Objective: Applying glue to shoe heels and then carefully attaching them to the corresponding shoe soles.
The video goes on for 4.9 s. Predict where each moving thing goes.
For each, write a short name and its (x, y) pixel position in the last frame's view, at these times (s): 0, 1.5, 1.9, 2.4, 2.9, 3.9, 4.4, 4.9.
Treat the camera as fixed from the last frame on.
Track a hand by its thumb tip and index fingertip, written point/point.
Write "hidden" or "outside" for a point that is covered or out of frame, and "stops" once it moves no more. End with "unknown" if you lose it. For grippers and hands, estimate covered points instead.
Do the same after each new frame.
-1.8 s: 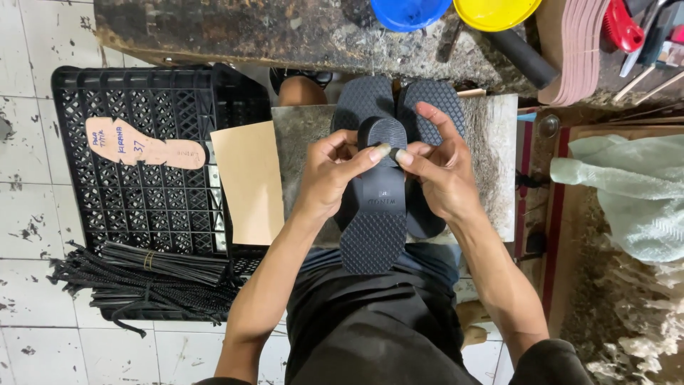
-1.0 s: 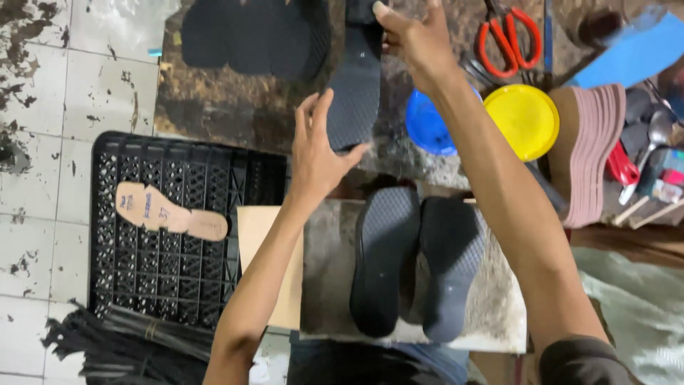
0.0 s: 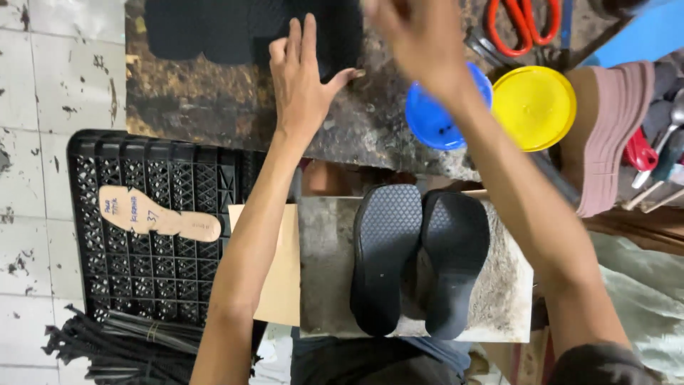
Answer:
black textured shoe sole: (385, 257) (382, 329) (374, 289) (371, 281) (375, 272) stops
stack of black shoe soles: (374, 263) (356, 276) (363, 263) (364, 266) stops
left hand: (357, 74)/(307, 22) outside/(332, 341) (382, 370)/(342, 321) (391, 353)/(353, 290) (427, 313)/(386, 257) unknown
right hand: (379, 31)/(398, 43) (412, 351)/(465, 283) (401, 273)/(422, 229) (440, 248)/(467, 224) (490, 250)/(545, 225) unknown

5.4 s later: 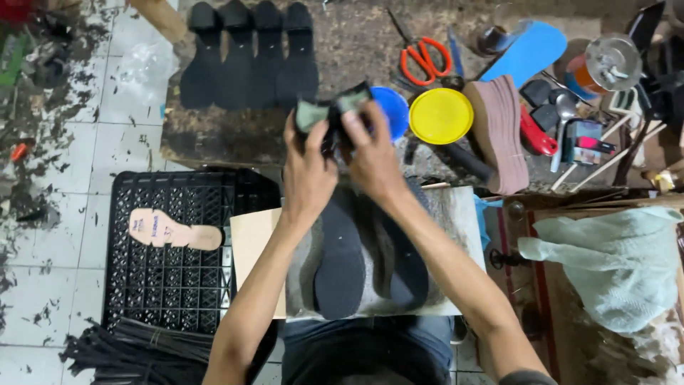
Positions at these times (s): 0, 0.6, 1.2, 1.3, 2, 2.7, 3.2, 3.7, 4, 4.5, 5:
stack of black heels: (312, 123) (281, 133) (284, 138) stops
stack of black heels: (351, 120) (313, 135) stops
black block heel: (354, 104) (310, 120) (314, 147) (319, 177) (335, 216) (345, 245) (352, 252) (346, 251) (325, 215) (330, 220) (347, 251)
left hand: (327, 154)/(324, 119) (291, 164)/(286, 141) (279, 181)/(265, 161) (294, 190)/(292, 168) (319, 217)/(329, 197) (326, 252)/(332, 225) (331, 266)/(335, 236) (324, 254)/(331, 225) (305, 217)/(315, 195) (310, 221)/(323, 198) (322, 246)/(339, 225)
right hand: (341, 136)/(346, 110) (309, 154)/(298, 128) (315, 170)/(329, 145) (322, 199)/(337, 167) (349, 152)/(364, 125) (337, 301)/(337, 236) (345, 319)/(338, 262) (344, 298)/(353, 240) (359, 173)/(370, 145) (380, 177)/(364, 177) (338, 308)/(329, 245)

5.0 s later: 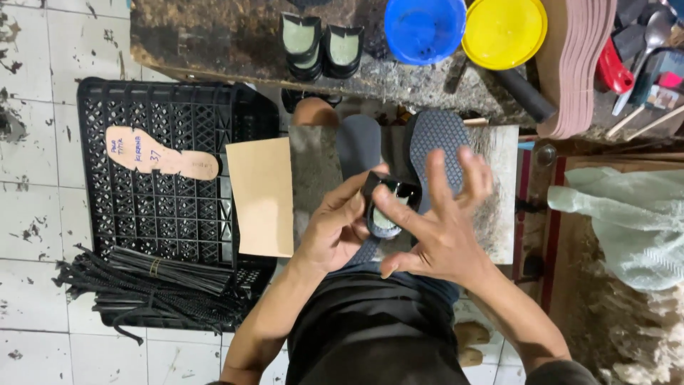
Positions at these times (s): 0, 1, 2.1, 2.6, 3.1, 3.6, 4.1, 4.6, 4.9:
black textured shoe sole: (359, 148) (359, 148) (359, 148) (359, 191) (360, 221) (382, 261) (387, 259) stops
black block heel: (390, 205) (382, 212) (390, 262) (416, 218) (415, 208) (407, 218) (411, 218) (408, 220) (407, 222)
left hand: (360, 198)/(379, 170) (352, 210)/(373, 177) (380, 268)/(392, 204) (375, 168)/(329, 141) (346, 170)/(343, 159) (374, 208)/(399, 191) (380, 213)/(407, 199) stops
right hand: (383, 278)/(378, 202) (392, 270)/(408, 203) (410, 267)/(372, 204) (444, 228)/(426, 159) (418, 243)/(481, 157) (399, 247)/(497, 197) (406, 245)/(500, 198) (407, 248)/(489, 208) (407, 244)/(486, 205)

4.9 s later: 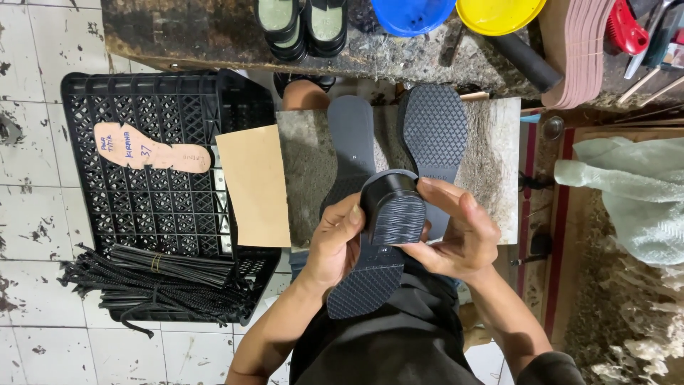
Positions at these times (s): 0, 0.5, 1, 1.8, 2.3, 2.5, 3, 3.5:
black textured shoe sole: (374, 255) (379, 229) (378, 250) (382, 234) (385, 221) (384, 223) (385, 228) (383, 253)
black block heel: (394, 210) (385, 173) (398, 205) (393, 185) (390, 170) (391, 170) (391, 172) (401, 211)
left hand: (364, 204)/(390, 184) (361, 174)/(382, 155) (369, 201)/(385, 177) (366, 185)/(379, 163) (386, 190)/(382, 168) (387, 188)/(382, 167) (389, 193)/(382, 172) (394, 245)/(388, 209)
right hand: (397, 233)/(478, 189) (426, 189)/(466, 125) (398, 235)/(471, 189) (414, 201)/(442, 133) (410, 186)/(424, 132) (409, 185)/(423, 130) (408, 189)/(426, 130) (416, 240)/(460, 150)

